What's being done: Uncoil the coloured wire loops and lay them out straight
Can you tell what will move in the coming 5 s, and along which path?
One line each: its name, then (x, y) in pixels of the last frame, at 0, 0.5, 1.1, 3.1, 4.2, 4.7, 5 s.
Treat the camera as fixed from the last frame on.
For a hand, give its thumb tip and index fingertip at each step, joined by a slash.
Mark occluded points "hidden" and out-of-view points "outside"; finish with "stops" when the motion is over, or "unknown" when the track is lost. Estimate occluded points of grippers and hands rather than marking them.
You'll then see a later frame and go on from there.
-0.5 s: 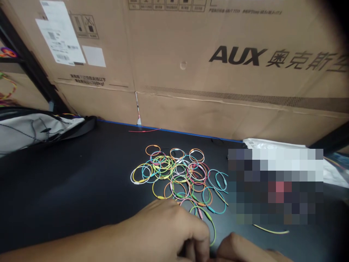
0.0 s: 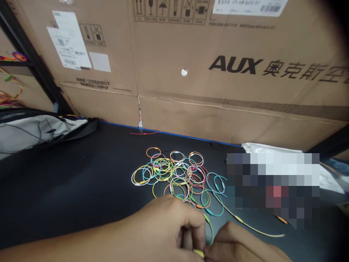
yellow wire loop: (199, 253) (236, 234) (261, 201) (242, 188) stops
light blue wire loop: hidden hidden hidden (211, 212) (212, 228) (206, 247) (213, 237)
left hand: outside outside outside/(204, 233) (193, 206)/(201, 189) (217, 241)/(218, 246) outside/(199, 245) outside/(207, 245)

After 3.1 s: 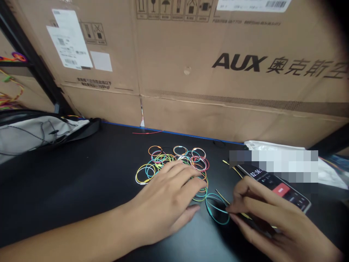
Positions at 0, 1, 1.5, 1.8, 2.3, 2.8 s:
light blue wire loop: (218, 211) (222, 228) (216, 247) (223, 237) (261, 201) (236, 182)
teal wire loop: (214, 201) (214, 201) (214, 201) (214, 201) (214, 201) (216, 219)
left hand: (200, 206)/(207, 188) (227, 240)/(229, 245) outside/(208, 245) outside/(217, 245) (206, 230)/(222, 224) (201, 224)/(203, 229)

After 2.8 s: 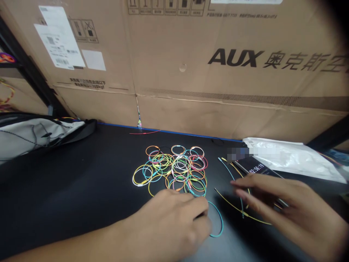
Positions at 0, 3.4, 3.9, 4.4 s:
teal wire loop: (215, 219) (219, 242) (273, 190) hidden
left hand: (200, 225)/(201, 229) outside/(205, 236) (211, 230)/(200, 231) (190, 198)/(190, 198)

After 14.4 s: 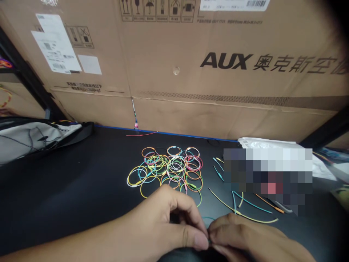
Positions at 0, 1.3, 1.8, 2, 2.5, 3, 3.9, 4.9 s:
turquoise wire loop: (208, 229) (211, 226) (211, 240) (216, 244) (254, 200) (242, 208) stops
lime green wire loop: (191, 196) (191, 196) (191, 196) (191, 196) (191, 196) (190, 198) (202, 233) (200, 245)
left hand: (227, 249)/(209, 248) (211, 224)/(203, 233) (220, 247)/(200, 245) outside/(194, 254) (193, 213)/(193, 212) (183, 199)/(185, 206) (209, 239)/(203, 240) outside/(201, 256)

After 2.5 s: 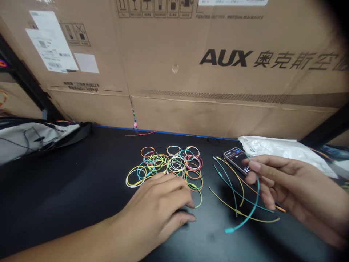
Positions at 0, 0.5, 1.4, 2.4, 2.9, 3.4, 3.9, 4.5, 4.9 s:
turquoise wire loop: (256, 200) (244, 208) stops
lime green wire loop: (193, 196) (190, 198) (202, 235) (200, 247) (208, 239) (221, 244) (242, 200) (234, 200) (234, 200)
left hand: (193, 214)/(193, 212) (183, 199)/(185, 207) (210, 240)/(204, 241) outside/(202, 258) (212, 250)/(204, 248) outside/(199, 250) (181, 195)/(183, 189) (184, 207)/(193, 213) (183, 200)/(188, 209)
right hand: (247, 162)/(241, 170) (226, 197)/(218, 191) unknown

